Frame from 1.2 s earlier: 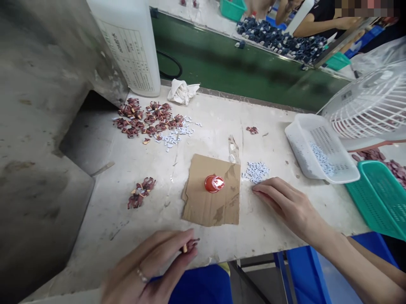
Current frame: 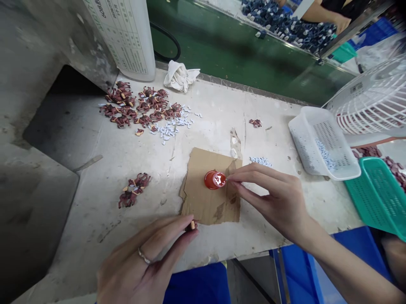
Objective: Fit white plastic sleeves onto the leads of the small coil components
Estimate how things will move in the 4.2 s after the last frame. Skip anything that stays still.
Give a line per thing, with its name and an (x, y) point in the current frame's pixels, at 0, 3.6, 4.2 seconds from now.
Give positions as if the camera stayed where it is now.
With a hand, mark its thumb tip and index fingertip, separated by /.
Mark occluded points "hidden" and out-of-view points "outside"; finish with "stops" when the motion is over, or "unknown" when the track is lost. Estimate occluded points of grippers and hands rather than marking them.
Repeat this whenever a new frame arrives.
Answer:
small brown coil component: hidden (177, 246) (188, 229)
left hand: (215, 248)/(205, 224) (166, 247)/(173, 237) (182, 234)/(185, 221)

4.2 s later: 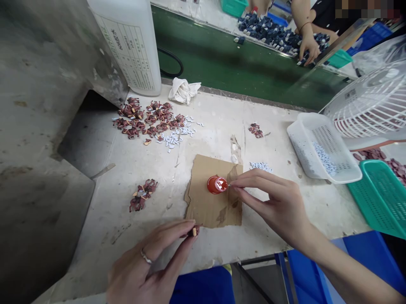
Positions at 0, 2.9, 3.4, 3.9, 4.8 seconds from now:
small brown coil component: hidden hidden hidden (178, 250) (207, 223)
white plastic sleeve: hidden (249, 177) (250, 186) (228, 184) (224, 212)
right hand: (240, 189)/(232, 189) (258, 183)/(249, 180) (257, 186)/(252, 187) (238, 187)/(230, 189) (233, 215)/(227, 213)

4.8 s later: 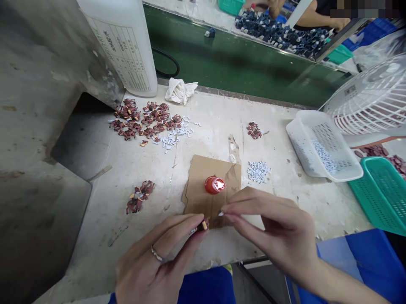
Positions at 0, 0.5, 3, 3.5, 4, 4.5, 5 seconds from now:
small brown coil component: hidden hidden hidden hidden (174, 232) (190, 246) (201, 242)
white plastic sleeve: (221, 214) (211, 222) hidden hidden hidden hidden hidden
white plastic sleeve: hidden hidden (223, 183) (225, 185) (228, 196) (215, 240) (207, 243)
right hand: (230, 216)/(223, 215) (220, 229)/(210, 226) (234, 186)/(224, 187) (236, 189)/(226, 188) (237, 201)/(228, 199) (226, 241)/(216, 243) (218, 247)/(206, 246)

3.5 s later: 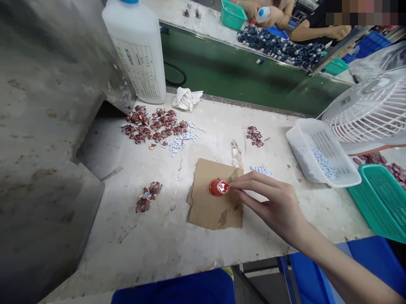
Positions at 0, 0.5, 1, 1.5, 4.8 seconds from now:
small brown coil component: hidden (182, 229) (198, 242) (208, 239) hidden
white plastic sleeve: (228, 187) (232, 197) (221, 236) (214, 239) hidden
right hand: (239, 191)/(230, 190) (240, 202)/(233, 200) (231, 238)/(222, 238) (223, 243)/(214, 241) (261, 196)/(257, 199)

